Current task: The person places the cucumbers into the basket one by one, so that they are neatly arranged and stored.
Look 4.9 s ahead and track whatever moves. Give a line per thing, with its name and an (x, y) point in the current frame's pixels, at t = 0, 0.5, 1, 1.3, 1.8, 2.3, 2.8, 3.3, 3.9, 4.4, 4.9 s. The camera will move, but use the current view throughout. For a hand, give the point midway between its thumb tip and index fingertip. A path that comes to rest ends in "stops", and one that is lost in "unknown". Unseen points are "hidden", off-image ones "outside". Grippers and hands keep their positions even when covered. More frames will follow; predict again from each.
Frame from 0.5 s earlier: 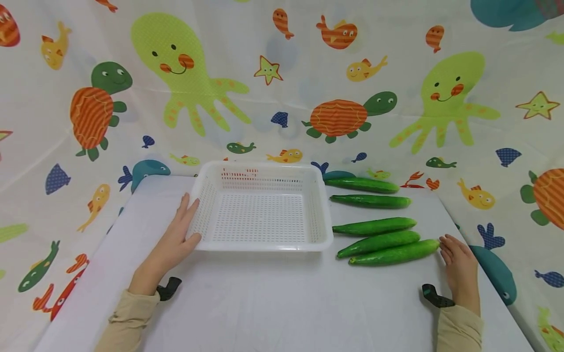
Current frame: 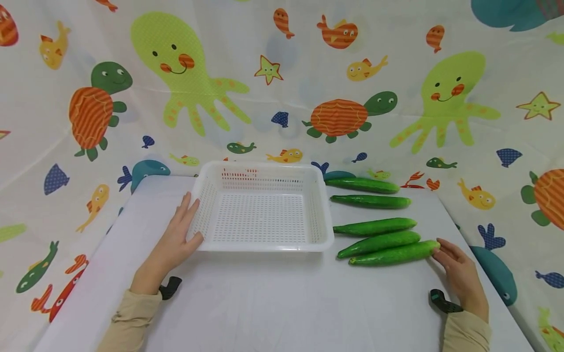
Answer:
green cucumber: (396, 255) (392, 258) (390, 261) (392, 261) (398, 253) (398, 236) (389, 207) (361, 181) (319, 159) (280, 159) (267, 174)
right hand: (433, 245) (425, 253) (425, 263) (429, 263) (436, 258) (438, 242) (429, 215) (401, 185) (356, 159) (314, 156) (292, 167)

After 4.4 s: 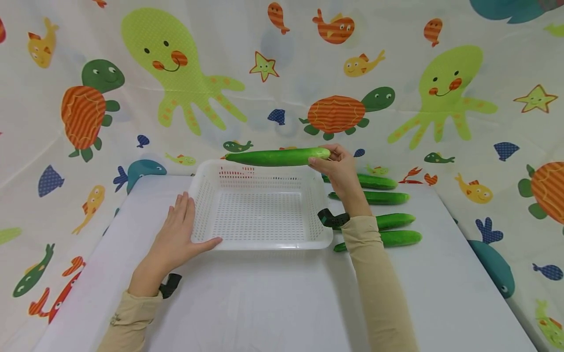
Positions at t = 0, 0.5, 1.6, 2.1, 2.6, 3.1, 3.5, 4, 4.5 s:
green cucumber: (277, 157) (264, 172) (259, 191) stops
right hand: (311, 154) (289, 164) (286, 185) (289, 186) (290, 176) (293, 157) (324, 153) (372, 173) (412, 194)

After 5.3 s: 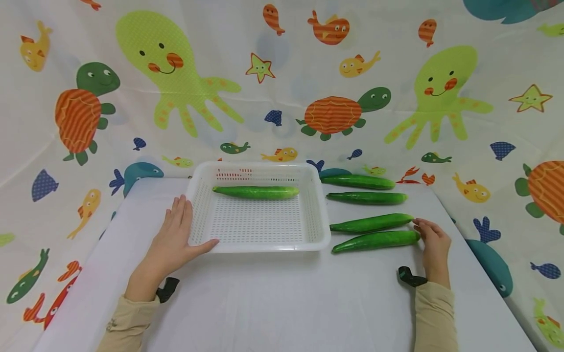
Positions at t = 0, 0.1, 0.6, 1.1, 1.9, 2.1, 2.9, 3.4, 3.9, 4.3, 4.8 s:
green cucumber: (376, 240) (376, 240) (376, 239) (376, 240) (377, 240) (378, 239) (382, 228) (387, 214) (384, 202) (370, 193) (347, 186)
right hand: (416, 218) (414, 220) (401, 230) (396, 239) (398, 241) (400, 240) (407, 233) (414, 223) (411, 210) (399, 203) (375, 195)

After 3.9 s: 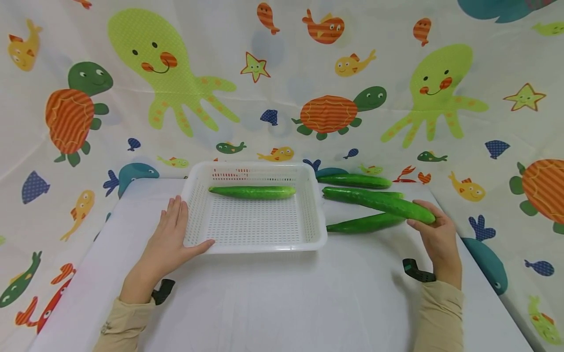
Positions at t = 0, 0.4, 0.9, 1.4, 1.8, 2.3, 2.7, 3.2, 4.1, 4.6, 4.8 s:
green cucumber: (380, 201) (366, 193) (343, 186) (320, 166) (290, 155) (262, 157) (249, 167) (247, 176) (249, 191) (248, 201) (248, 202)
right hand: (407, 209) (395, 202) (371, 194) (350, 171) (319, 155) (285, 153) (270, 161) (266, 170) (265, 184) (274, 197) (277, 201)

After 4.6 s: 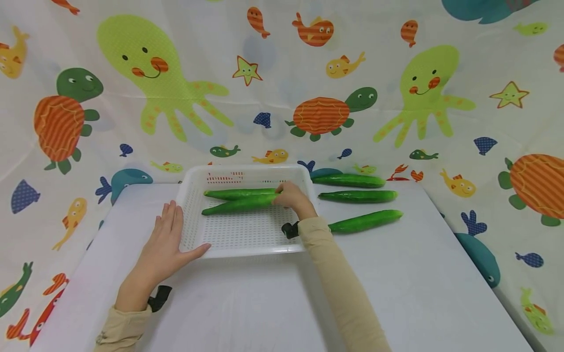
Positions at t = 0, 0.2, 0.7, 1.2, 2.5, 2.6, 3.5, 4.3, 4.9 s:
green cucumber: (243, 203) (244, 205) (244, 206) (248, 217) stops
right hand: (269, 199) (272, 202) (273, 201) (272, 191) (344, 183) (354, 183) (391, 201) (387, 219) (384, 225)

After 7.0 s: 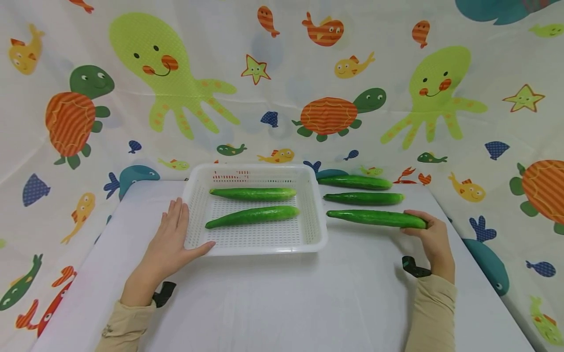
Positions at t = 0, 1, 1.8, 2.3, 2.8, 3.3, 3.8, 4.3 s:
green cucumber: (377, 218) (368, 198) (326, 202) (296, 212) (273, 222) (269, 217) (255, 211) (252, 216)
right hand: (399, 220) (394, 201) (353, 202) (325, 210) (299, 217) (291, 209) (272, 199) (271, 205)

